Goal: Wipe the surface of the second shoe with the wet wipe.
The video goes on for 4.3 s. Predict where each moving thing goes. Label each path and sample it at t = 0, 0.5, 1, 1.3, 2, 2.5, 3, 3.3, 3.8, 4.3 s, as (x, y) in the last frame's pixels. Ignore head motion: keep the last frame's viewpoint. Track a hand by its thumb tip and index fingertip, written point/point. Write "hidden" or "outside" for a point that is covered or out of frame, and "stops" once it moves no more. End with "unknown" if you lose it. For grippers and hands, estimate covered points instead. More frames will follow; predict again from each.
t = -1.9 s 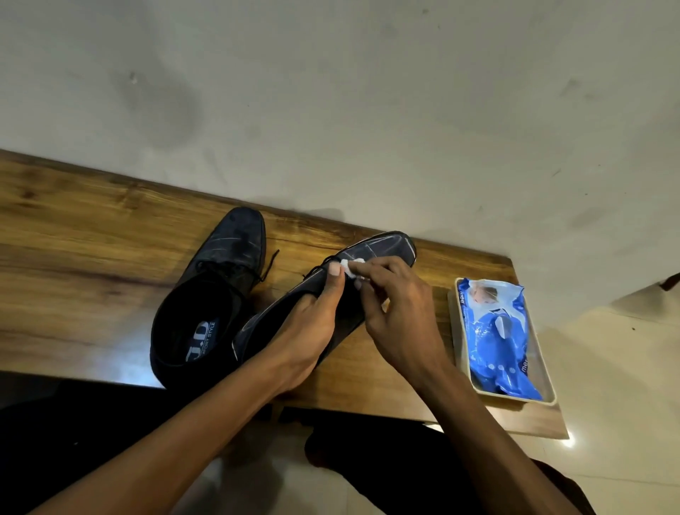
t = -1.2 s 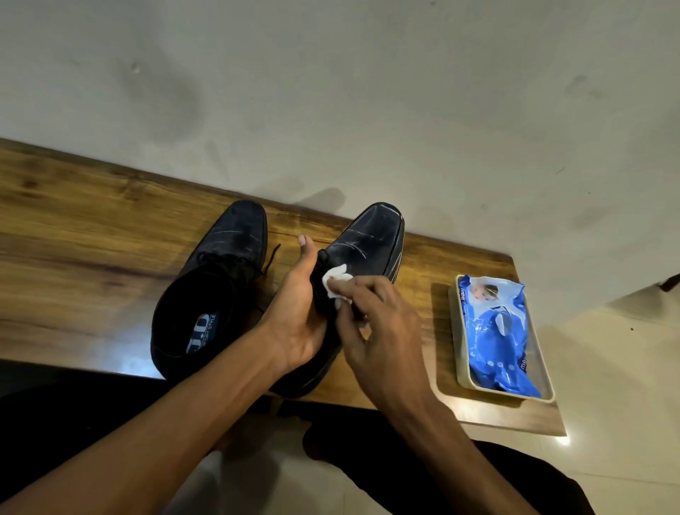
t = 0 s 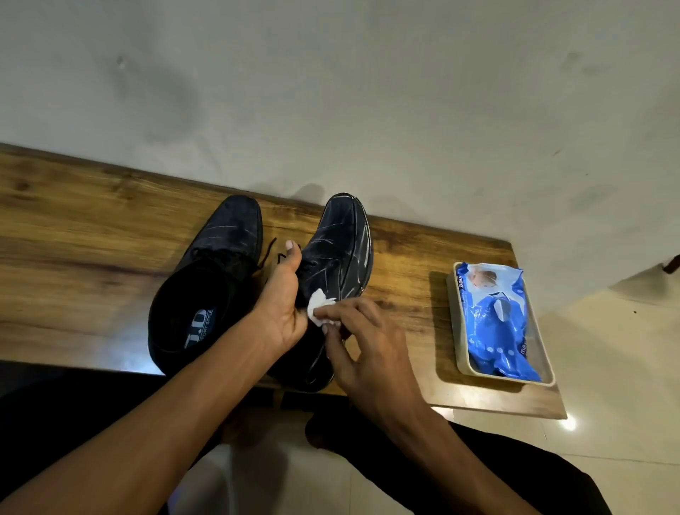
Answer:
black lace-up shoe: (327, 285) (320, 294) (318, 304) (313, 294) (317, 302) (303, 308) (328, 310) (330, 305) (321, 306) (326, 319)
crumpled white wet wipe: (320, 307) (322, 306) (336, 262) (306, 317) (344, 270) (328, 274) (379, 225) (368, 262) (353, 273) (368, 264)
left hand: (297, 237)/(335, 261) (293, 243)/(336, 272) (318, 264)/(339, 281) (298, 255)/(327, 281) (303, 268)/(325, 287) (296, 272)/(315, 293) (327, 276)/(314, 300) (324, 267)/(316, 292) (338, 281)/(314, 321) (352, 309)/(328, 333)
right hand: (331, 325)/(319, 309) (328, 323)/(319, 305) (348, 269)/(342, 254) (321, 332)/(308, 317) (351, 289)/(342, 271) (341, 303)/(329, 279) (393, 244)/(383, 227) (377, 280)/(370, 260) (362, 293)/(350, 277) (377, 275)/(365, 262)

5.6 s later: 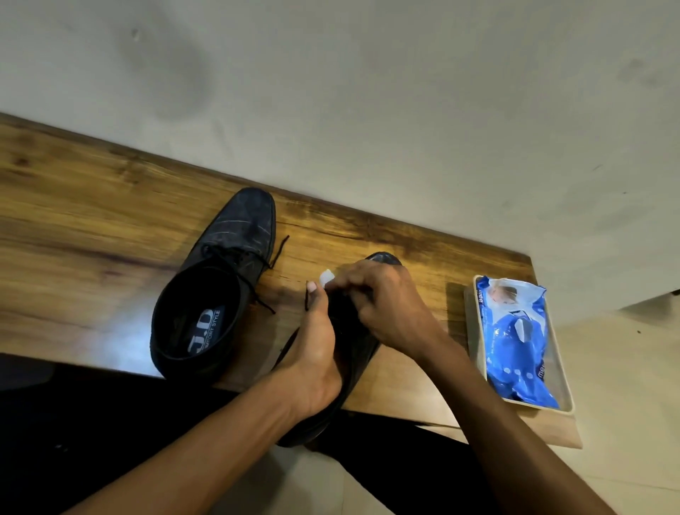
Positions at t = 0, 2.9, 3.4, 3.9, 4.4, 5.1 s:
black lace-up shoe: (342, 338) hidden (328, 294) (333, 283) (347, 278) (402, 260)
crumpled white wet wipe: (327, 278) (450, 242) (453, 246) (445, 230) (463, 246) (491, 230)
right hand: (356, 289)/(331, 281) (479, 251)/(458, 232) (480, 253)/(463, 236) (456, 238)/(453, 225) (477, 242)/(466, 213) (498, 237)/(518, 210)

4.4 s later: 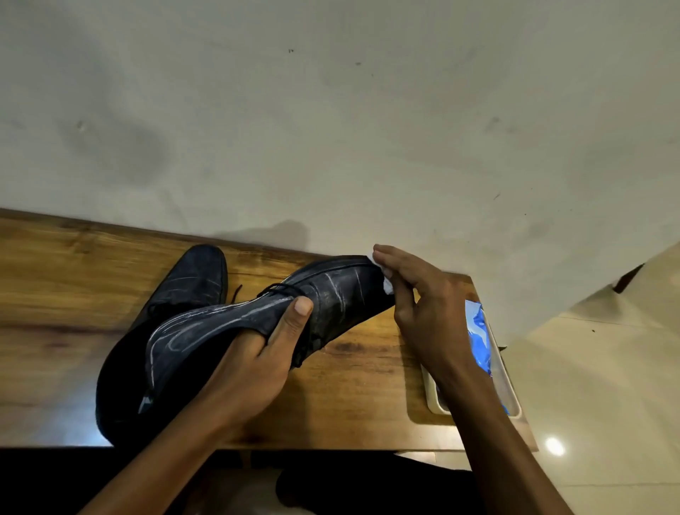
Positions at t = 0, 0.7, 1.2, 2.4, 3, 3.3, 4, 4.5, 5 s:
black lace-up shoe: (271, 319) (324, 296) (327, 308) (308, 339) (308, 336) (307, 341) (308, 339) (299, 345) (299, 346)
crumpled white wet wipe: (384, 276) (402, 260) (419, 246) (318, 322) (336, 295) (324, 293) (332, 323) (325, 342) (315, 326)
left hand: (302, 296)/(320, 309) (282, 249)/(337, 261) (301, 264)/(344, 276) (260, 307)/(313, 312) (277, 290)/(330, 301) (289, 290)/(329, 310) (278, 286)/(329, 303) (261, 294)/(308, 309) (275, 297)/(312, 310)
right hand: (395, 271)/(381, 248) (407, 266)/(420, 241) (433, 239)/(432, 216) (329, 337)/(317, 319) (351, 303)/(338, 288) (337, 302)/(324, 290) (340, 317)/(335, 306) (332, 343)/(325, 334) (322, 326)/(318, 318)

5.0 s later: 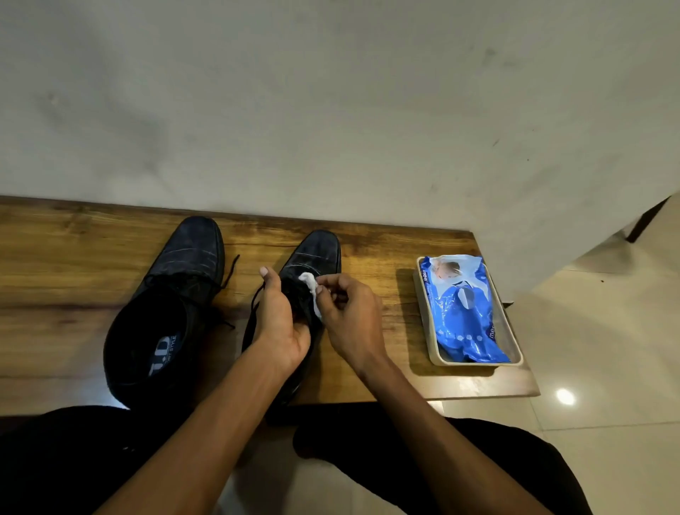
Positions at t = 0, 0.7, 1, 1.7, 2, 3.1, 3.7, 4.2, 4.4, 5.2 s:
black lace-up shoe: (297, 308) (300, 308) (313, 316) (304, 299) (293, 285) (291, 277) (297, 278) (308, 291) (320, 299) (289, 299)
crumpled white wet wipe: (311, 288) (317, 293) (349, 240) (339, 226) (303, 291) (284, 308) (290, 319) (306, 281) (313, 277) (318, 287)
left hand: (268, 261)/(309, 273) (312, 282)/(313, 311) (314, 282)/(316, 313) (295, 256)/(316, 278) (273, 243)/(305, 265) (259, 237)/(296, 252) (269, 240)/(304, 253) (285, 250)/(326, 270) (301, 266)/(335, 284) (302, 270)/(323, 285)
right hand: (319, 287)/(314, 280) (329, 299)/(325, 291) (364, 241)/(355, 229) (359, 232)/(350, 219) (325, 304)/(316, 288) (308, 331)/(294, 315) (310, 341)/(295, 326) (326, 304)/(311, 291) (327, 295)/(314, 283) (323, 304)/(316, 291)

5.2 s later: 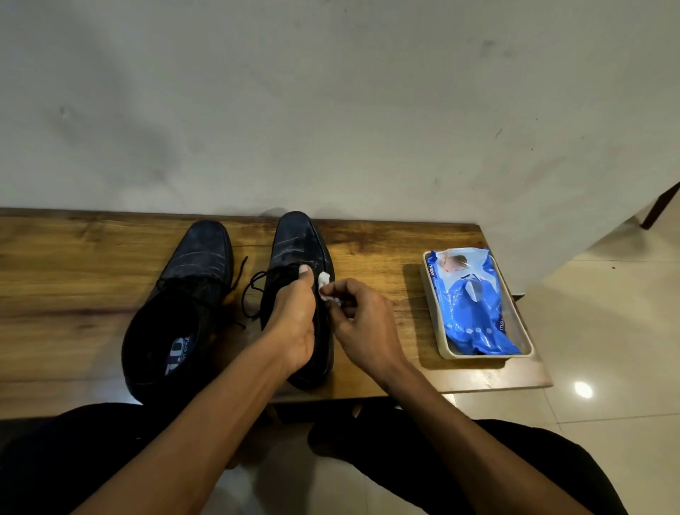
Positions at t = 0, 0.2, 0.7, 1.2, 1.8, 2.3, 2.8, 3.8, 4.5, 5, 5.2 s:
black lace-up shoe: (297, 297) (299, 293) (300, 288) (293, 284) (291, 291) (292, 288) (294, 292) (277, 304) (300, 271) (292, 294) (304, 294)
crumpled white wet wipe: (325, 285) (336, 297) (337, 290) (313, 311) (301, 295) (314, 289) (336, 269) (294, 301) (353, 239) (314, 262) (322, 246)
left hand: (309, 268)/(331, 283) (322, 276)/(337, 281) (331, 320)/(316, 318) (306, 260)/(290, 302) (277, 232)/(275, 279) (274, 219)/(286, 264) (281, 216)/(297, 262) (274, 233)/(298, 266) (284, 225)/(314, 233) (300, 236)/(336, 241) (295, 236)/(336, 241)
right hand: (331, 301)/(323, 289) (340, 314)/(334, 302) (338, 304)/(335, 297) (322, 331)/(311, 320) (329, 305)/(315, 294) (345, 290)/(324, 288) (357, 271)/(336, 270) (319, 316)/(293, 293) (375, 244)/(358, 224) (333, 247)/(299, 239) (344, 232)/(311, 227)

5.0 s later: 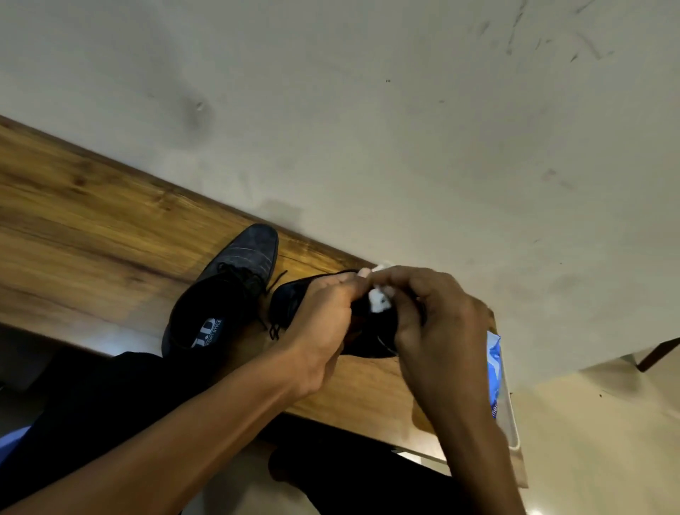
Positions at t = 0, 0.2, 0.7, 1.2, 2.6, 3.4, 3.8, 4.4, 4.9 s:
black lace-up shoe: (345, 315) (356, 318) (365, 331) (356, 305) (350, 275) (331, 273) (319, 267) (309, 263) (304, 260)
crumpled white wet wipe: (379, 296) (388, 286) (381, 302) (387, 291) (356, 263) (356, 255) (348, 270) (342, 257) (314, 237)
left hand: (369, 271)/(395, 285) (366, 270)/(396, 285) (374, 275)/(401, 296) (361, 243)/(390, 273) (346, 224)/(369, 267) (335, 214)/(355, 238) (329, 210)/(341, 219) (311, 192)/(320, 231) (303, 194)/(330, 218)
right hand: (397, 290)/(376, 274) (408, 281)/(386, 268) (396, 290)/(375, 280) (404, 301)/(392, 278) (359, 290)/(350, 272) (367, 269)/(368, 247) (352, 282)/(353, 264) (346, 267)/(345, 255) (324, 257)/(323, 239)

